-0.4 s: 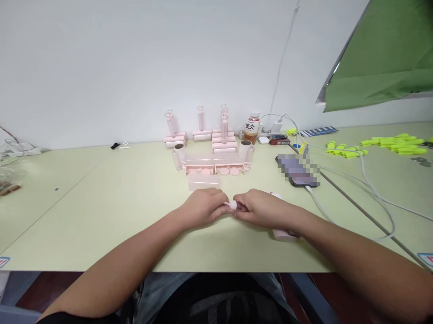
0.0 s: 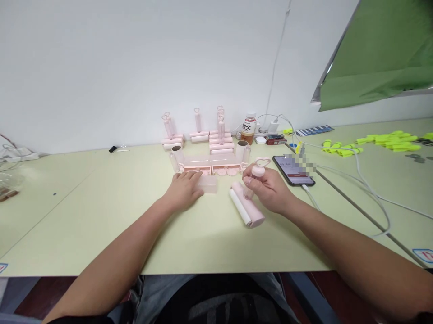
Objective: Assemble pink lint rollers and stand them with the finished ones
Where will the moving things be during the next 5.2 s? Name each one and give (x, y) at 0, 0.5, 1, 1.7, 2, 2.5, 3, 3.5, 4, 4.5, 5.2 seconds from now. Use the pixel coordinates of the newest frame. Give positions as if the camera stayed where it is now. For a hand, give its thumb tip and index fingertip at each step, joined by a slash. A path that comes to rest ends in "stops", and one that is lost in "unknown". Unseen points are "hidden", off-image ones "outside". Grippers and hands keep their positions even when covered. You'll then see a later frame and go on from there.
pink lint roller with clear handle: (248, 201) (231, 179) (227, 179) (226, 178) (225, 179) (224, 181) (223, 177) (219, 177) (219, 181) (214, 162) (196, 135)
pink hanging-loop cap: (259, 169) (282, 173) (275, 176) (275, 178) (273, 177) (276, 180) (277, 186) (271, 189) (261, 181) (260, 158) hidden
translucent roller cover: (204, 184) (203, 177) (204, 178) (203, 177) (202, 178) (202, 180) (199, 176) (204, 177) (207, 180) (201, 166) (196, 142)
left hand: (202, 190)/(203, 174) (200, 170)/(205, 178) (207, 175)/(211, 181) (207, 176)/(210, 181) (208, 175)/(210, 184) (206, 175)/(210, 188) (204, 177)/(208, 168) (208, 182)/(209, 169) (210, 177)/(211, 183) (183, 163)/(204, 172) (226, 203)/(224, 208)
right hand: (244, 179)/(248, 185) (254, 174)/(251, 171) (248, 176)/(245, 173) (248, 178)/(244, 172) (247, 179)/(242, 174) (248, 182)/(244, 176) (247, 189)/(242, 177) (243, 192)/(237, 180) (238, 185)/(232, 177) (246, 162)/(245, 153) (192, 119)/(196, 120)

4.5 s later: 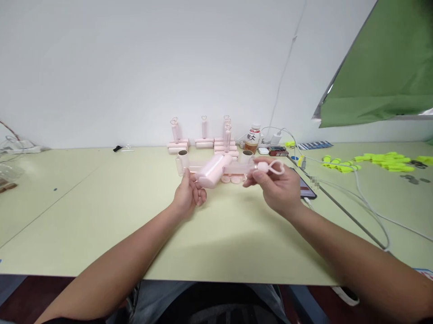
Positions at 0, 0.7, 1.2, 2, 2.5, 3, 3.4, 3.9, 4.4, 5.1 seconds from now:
pink lint roller with clear handle: (221, 168) (202, 141) (205, 145) stops
pink hanging-loop cap: (266, 167) hidden hidden (204, 121) stops
translucent roller cover: (208, 171) (202, 147) (204, 151) stops
white adhesive paper roll: (246, 158) hidden hidden (245, 160) (243, 136) (201, 187) (204, 183) (208, 186) (209, 188) (210, 190)
small pink round end plug: (226, 179) (226, 179) (226, 179) (226, 179) (226, 179) (226, 179) (226, 186) (228, 191) (228, 196) (224, 187)
left hand: (189, 167)/(209, 177) (230, 209)/(227, 214) (230, 214)/(229, 217) (229, 211)/(228, 215) (224, 192)/(226, 201) (205, 174)/(203, 178) (210, 188)/(208, 177) (211, 194)/(214, 180) (211, 195)/(215, 182) (210, 197)/(215, 185)
right hand: (254, 171)/(253, 162) (199, 125)/(202, 126) (204, 129)/(206, 126) (246, 157)/(251, 158) (245, 142)/(245, 142) (225, 191)/(222, 183) (225, 196)/(222, 185) (230, 195)/(226, 193) (232, 199)/(234, 201) (226, 191)/(228, 192)

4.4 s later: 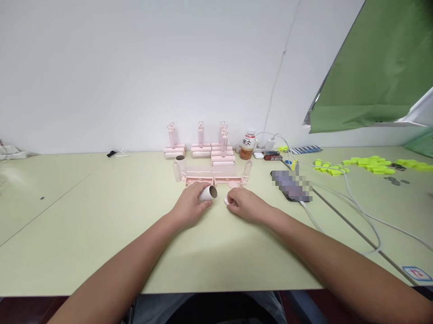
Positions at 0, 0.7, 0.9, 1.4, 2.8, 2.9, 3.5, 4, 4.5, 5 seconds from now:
small pink round end plug: (227, 201) (223, 192) (220, 195) (219, 195) (207, 215) (207, 216) hidden hidden hidden hidden
left hand: (210, 201)/(213, 188) (209, 202)/(213, 190) (212, 205)/(218, 190) (216, 205)/(219, 191) (210, 189)/(198, 184) (210, 189)/(198, 185) (202, 180)/(190, 190) (203, 179)/(195, 189) (218, 200)/(213, 194) (219, 207)/(217, 198)
right hand: (231, 204)/(232, 206) (225, 196)/(227, 197) (223, 199)/(225, 202) (222, 201)/(223, 201) (231, 195)/(230, 192) (230, 196)/(228, 192) (231, 200)/(235, 201) (227, 193)/(233, 193) (229, 191)/(235, 191) (227, 195)/(230, 193)

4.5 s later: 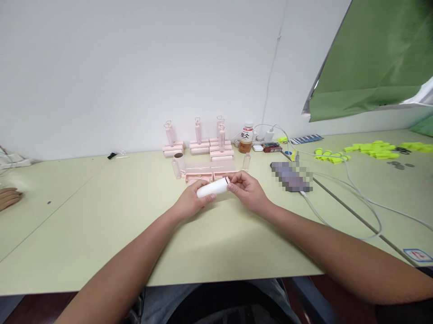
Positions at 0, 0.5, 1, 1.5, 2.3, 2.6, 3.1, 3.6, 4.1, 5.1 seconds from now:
white adhesive paper roll: (212, 188) (213, 192) (212, 187) (212, 191) (201, 184) (199, 183) (198, 182) (205, 189) (212, 197) (213, 198)
small pink round end plug: (228, 182) (225, 185) (222, 178) (216, 177) hidden hidden hidden hidden hidden hidden
pink roller frame: (225, 175) (225, 175) (225, 175) (225, 175) (229, 176) (228, 184) (228, 194) (223, 214) stops
left hand: (217, 195)/(212, 189) (218, 201)/(216, 193) (216, 194)/(213, 187) (219, 201)/(208, 174) (207, 184)/(196, 167) (203, 179)/(197, 170) (201, 177)/(197, 170) (212, 187)/(206, 175) (220, 195)/(213, 181) (221, 197)/(216, 184)
right hand: (227, 185)/(234, 185) (225, 189)/(228, 187) (229, 187)/(232, 171) (225, 200)/(217, 178) (242, 184)/(242, 184) (245, 183)/(242, 182) (243, 186)/(237, 183) (228, 198)/(230, 203) (228, 194)/(230, 193) (223, 190)/(224, 196)

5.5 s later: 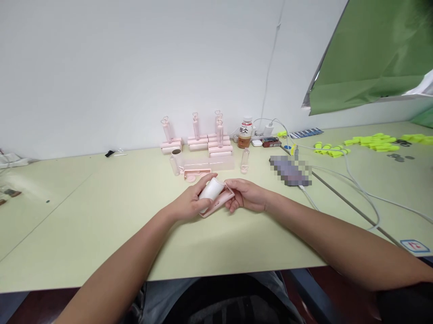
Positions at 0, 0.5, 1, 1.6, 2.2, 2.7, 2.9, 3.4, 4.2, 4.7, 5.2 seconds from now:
white adhesive paper roll: (210, 193) (214, 199) (214, 199) (212, 198) (209, 194) (210, 194) (210, 194) (210, 193) (204, 185) (200, 180) (193, 177)
pink roller frame: (219, 202) (226, 204) (227, 199) (225, 197) (220, 193) (221, 192) (221, 192) (221, 190) (213, 186) (207, 185) (201, 181)
clear pink handle tube: (245, 157) (245, 157) (245, 157) (245, 157) (245, 157) (245, 157) (245, 157) (245, 157) (245, 157) (246, 158) (236, 155)
left hand: (210, 203)/(216, 175) (221, 207)/(224, 183) (223, 206)/(215, 201) (224, 208)/(213, 200) (218, 202)/(207, 194) (219, 203)/(207, 195) (218, 202)/(206, 194) (218, 201)/(207, 192) (213, 191)/(206, 186) (209, 183)/(203, 176) (202, 173)/(199, 177)
right hand: (223, 182)/(219, 191) (223, 196)/(221, 201) (217, 207)/(228, 205) (219, 206)/(229, 202) (218, 196)/(217, 191) (217, 198)/(216, 189) (217, 198)/(215, 189) (217, 196)/(215, 187) (227, 178)/(226, 175) (237, 171)/(236, 158) (235, 172)/(228, 161)

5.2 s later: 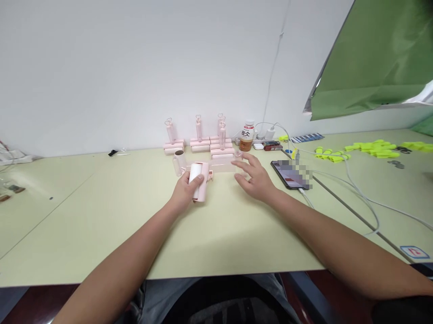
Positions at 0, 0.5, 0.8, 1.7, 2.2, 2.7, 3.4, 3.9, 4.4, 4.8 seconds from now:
white adhesive paper roll: (195, 178) (195, 181) (196, 181) (201, 186) (195, 180) (189, 177) (194, 180) stops
pink roller frame: (203, 182) (204, 184) (204, 186) (209, 191) (204, 184) (198, 180) (203, 184) stops
clear pink handle tube: (238, 157) (223, 187) (224, 189) (228, 196) (225, 184) (219, 176) (224, 184) stops
pink hanging-loop cap: (246, 171) (246, 171) (246, 171) (246, 171) (243, 174) (242, 176) (243, 187) stops
left hand: (204, 174)/(201, 178) (204, 176)/(204, 178) (205, 178)/(205, 178) (213, 183)/(208, 183) (207, 176)/(202, 177) (199, 173)/(195, 175) (206, 176)/(202, 178) stops
right hand: (237, 174)/(230, 163) (230, 195)/(217, 184) (231, 194)/(218, 189) (230, 201)/(219, 200) (240, 170)/(232, 164) (235, 178)/(236, 177) (235, 180)/(231, 177) (244, 162)/(233, 178) (242, 165)/(245, 183) (239, 169)/(245, 183)

